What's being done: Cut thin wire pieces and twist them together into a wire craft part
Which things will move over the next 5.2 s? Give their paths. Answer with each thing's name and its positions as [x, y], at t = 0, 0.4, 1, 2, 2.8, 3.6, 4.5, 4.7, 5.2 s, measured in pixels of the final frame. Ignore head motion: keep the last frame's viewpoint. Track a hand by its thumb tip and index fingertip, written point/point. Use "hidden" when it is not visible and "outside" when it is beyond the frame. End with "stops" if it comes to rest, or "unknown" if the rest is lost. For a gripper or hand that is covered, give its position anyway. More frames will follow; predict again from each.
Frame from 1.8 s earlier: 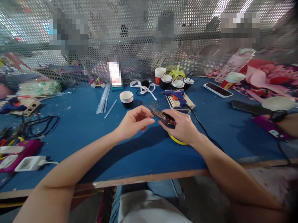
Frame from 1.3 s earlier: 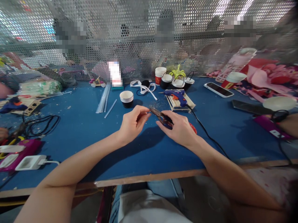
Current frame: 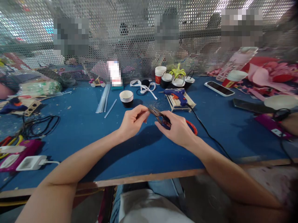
dark blue-handled pliers: [163, 120] [166, 122] [163, 121] [163, 119] [142, 129] [144, 136] stops
thin silver wire: [149, 110] [151, 118] [150, 112] [151, 111] [139, 106] [146, 115] [149, 116] stops
left hand: [150, 113]/[149, 116] [151, 119]/[150, 122] [149, 111]/[148, 115] [149, 111]/[150, 113] [134, 94]/[135, 95] [144, 106]/[143, 105] [151, 114]/[149, 113] [151, 114]/[148, 113] [148, 108]/[143, 110]
right hand: [158, 123]/[158, 116] [163, 127]/[159, 117] [156, 126]/[156, 118] [156, 122]/[158, 116] [138, 134]/[140, 121] [149, 122]/[147, 122] [150, 121]/[149, 122] [149, 121]/[149, 123] [151, 118]/[151, 118]

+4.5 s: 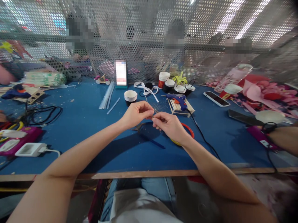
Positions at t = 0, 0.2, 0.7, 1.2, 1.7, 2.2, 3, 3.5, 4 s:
left hand: [155, 113]/[153, 112] [155, 113]/[152, 112] [152, 108]/[148, 109] [155, 115]/[151, 112] [154, 116]/[150, 113] [153, 112]/[153, 111] [155, 111]/[155, 112] [156, 114]/[157, 115] [150, 103]/[150, 105]

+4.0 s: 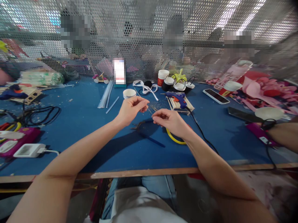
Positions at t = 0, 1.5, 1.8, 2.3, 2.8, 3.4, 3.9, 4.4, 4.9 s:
left hand: [148, 101]/[149, 104] [152, 108]/[149, 109] [152, 107]/[151, 109] [154, 110]/[153, 110] [151, 105]/[153, 104] [153, 109]/[152, 109] [153, 111]/[152, 111] [154, 113]/[152, 112] [153, 113]/[153, 109]

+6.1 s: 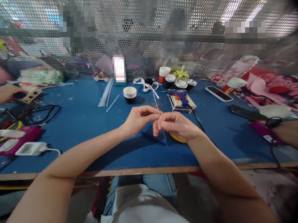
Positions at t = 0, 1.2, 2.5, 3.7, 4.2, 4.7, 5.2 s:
thin silver wire: [160, 118] [160, 113] [152, 121] [165, 105] [155, 126] [143, 140] [156, 116]
left hand: [161, 116]/[159, 115] [160, 114]/[161, 118] [159, 111]/[164, 127] [153, 105]/[152, 106] [161, 133]/[159, 138] [166, 121]/[166, 125] [160, 125]/[157, 130]
right hand: [161, 124]/[162, 129] [164, 118]/[163, 123] [154, 126]/[156, 131] [167, 114]/[166, 119] [162, 134]/[163, 140] [151, 146]/[155, 149] [159, 121]/[157, 126]

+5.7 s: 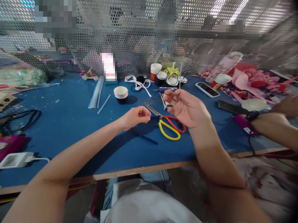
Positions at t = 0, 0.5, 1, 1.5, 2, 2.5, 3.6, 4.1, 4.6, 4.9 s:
dark blue-handled pliers: [140, 134] [140, 134] [140, 134] [140, 134] [140, 134] [140, 134] [136, 120] [150, 101] [152, 95] [148, 96]
thin silver wire: [177, 93] [164, 100] [175, 106] [162, 105] [156, 108] [151, 110] [188, 106] [187, 113] [189, 113] [203, 107]
left hand: [153, 118]/[150, 116] [155, 114]/[153, 118] [143, 105]/[137, 108] [147, 108]/[140, 112] [148, 110]/[150, 110] [147, 109]/[145, 115] [133, 128]/[135, 117] [146, 104]/[142, 99] [149, 99]/[149, 95] [153, 114]/[155, 110]
right hand: [180, 91]/[177, 95] [166, 103]/[165, 109] [173, 107]/[172, 108] [158, 110]/[157, 109] [149, 112]/[151, 115] [147, 113]/[146, 115] [177, 117]/[179, 121] [180, 116]/[186, 124] [183, 117]/[180, 117] [192, 110]/[191, 116]

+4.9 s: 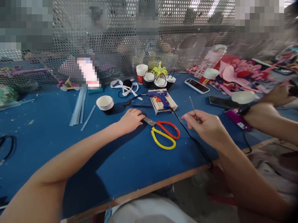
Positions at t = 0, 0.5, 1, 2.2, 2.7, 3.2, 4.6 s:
thin silver wire: [194, 113] [157, 110] [144, 114] [144, 119] [138, 113] [137, 118] [137, 119]
scissors with red and yellow handles: [155, 125] [158, 132] [155, 130] stops
short black paper cup with white inside: [105, 105] [105, 105] [106, 106] [94, 96] stops
white ribbon: [125, 87] [125, 87] [125, 87] [125, 87] [125, 87] [127, 92] [120, 86]
black cord: [122, 94] [122, 94] [122, 94] [119, 90] [128, 121] [138, 128] [138, 128]
left hand: [143, 122]/[145, 118] [165, 144]/[161, 136] [111, 111]/[111, 96] [118, 93]/[119, 92] [131, 131]/[136, 130] [128, 101]/[122, 87] [121, 86]/[120, 85]
right hand: [183, 117]/[183, 123] [158, 112]/[156, 117] [147, 120]/[144, 125] [147, 125]/[143, 130] [135, 119]/[134, 124] [134, 125]/[133, 127] [135, 125]/[133, 128]

